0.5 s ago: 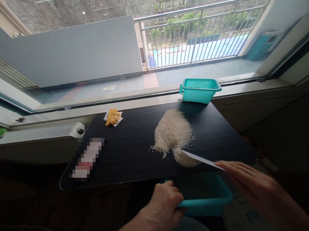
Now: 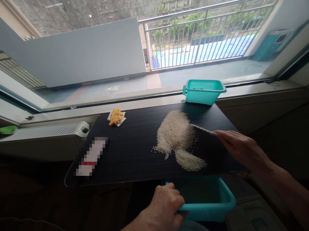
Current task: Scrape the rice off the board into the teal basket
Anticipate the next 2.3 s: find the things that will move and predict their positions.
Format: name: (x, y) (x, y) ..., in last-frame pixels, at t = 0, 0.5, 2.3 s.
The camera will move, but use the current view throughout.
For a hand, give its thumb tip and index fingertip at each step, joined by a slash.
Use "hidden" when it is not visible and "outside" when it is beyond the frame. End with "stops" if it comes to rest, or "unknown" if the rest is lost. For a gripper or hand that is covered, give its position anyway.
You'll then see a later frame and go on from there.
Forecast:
white slotted scraper: (203, 130) (200, 154) (234, 191)
right hand: (219, 136)/(211, 134) (222, 167)/(210, 157) (272, 213)/(249, 193)

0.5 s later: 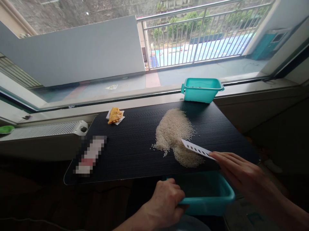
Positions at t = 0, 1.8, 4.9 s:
white slotted scraper: (198, 150) (231, 185) hidden
teal plastic basket: (200, 192) (200, 193) (190, 194)
left hand: (184, 208)/(176, 207) (183, 207)/(177, 208) (173, 211)/(167, 212)
right hand: (220, 162)/(207, 154) (267, 205)/(245, 187) unknown

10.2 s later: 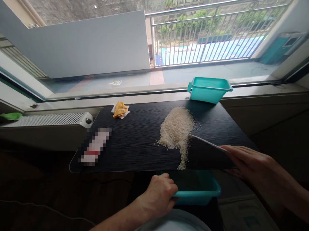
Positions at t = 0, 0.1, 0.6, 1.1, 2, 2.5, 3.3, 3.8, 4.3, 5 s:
white slotted scraper: (209, 144) (206, 145) (197, 169) (185, 158) (167, 142) (171, 131) (176, 118) (179, 126) (164, 114) (190, 112)
pile of white rice: (177, 129) (177, 129) (176, 131) (174, 128) (170, 122) (170, 122) (172, 131) (174, 137) (175, 134) (176, 135)
left hand: (176, 198)/(170, 198) (176, 198)/(170, 198) (176, 200)/(169, 199) (175, 206)/(167, 203) (174, 203)/(167, 199) (176, 205)/(167, 197) (175, 197)/(169, 196) (176, 200)/(170, 197) (177, 203)/(169, 200) (177, 200)/(171, 199)
right hand: (228, 154)/(217, 152) (227, 157)/(216, 153) (227, 190)/(210, 177) unknown

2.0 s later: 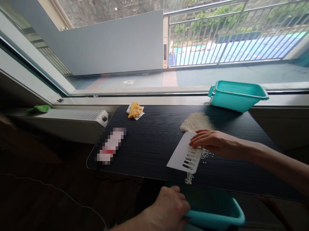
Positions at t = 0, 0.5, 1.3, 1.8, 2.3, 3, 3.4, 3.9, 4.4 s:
white slotted scraper: (186, 153) (190, 141) (196, 126) (198, 135) (181, 120) (213, 121) (224, 139) (235, 157) (211, 132)
teal plastic basket: (208, 207) (209, 203) (209, 206) (210, 207) (211, 208) (212, 208) (227, 210) (239, 212) (240, 211)
pile of white rice: (197, 132) (197, 132) (199, 144) (201, 152) (201, 148) (202, 149) (203, 152) (220, 160) (219, 157)
left hand: (189, 222)/(181, 216) (190, 224)/(180, 212) (191, 216)/(183, 212) (192, 219)/(184, 214) (193, 223)/(183, 217) (193, 220)/(186, 217) (205, 220)/(198, 216) (219, 222)/(211, 216) (217, 222)/(209, 218)

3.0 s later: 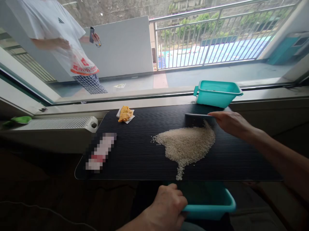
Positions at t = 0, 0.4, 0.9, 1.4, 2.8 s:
white slotted scraper: (198, 118) (208, 134) (218, 149) (197, 129) (263, 193)
teal plastic basket: (203, 200) (216, 200) (227, 199) (227, 199) (235, 203)
pile of white rice: (186, 144) (187, 148) (199, 153) (199, 150) (199, 156)
left hand: (186, 215)/(179, 213) (197, 213)/(191, 211) (210, 212)/(203, 208) (208, 213)/(201, 210) (215, 213)/(209, 213)
right hand: (204, 122)/(203, 117) (226, 144)/(216, 143) (239, 159)/(230, 161) (209, 135)/(207, 133) outside/(282, 207)

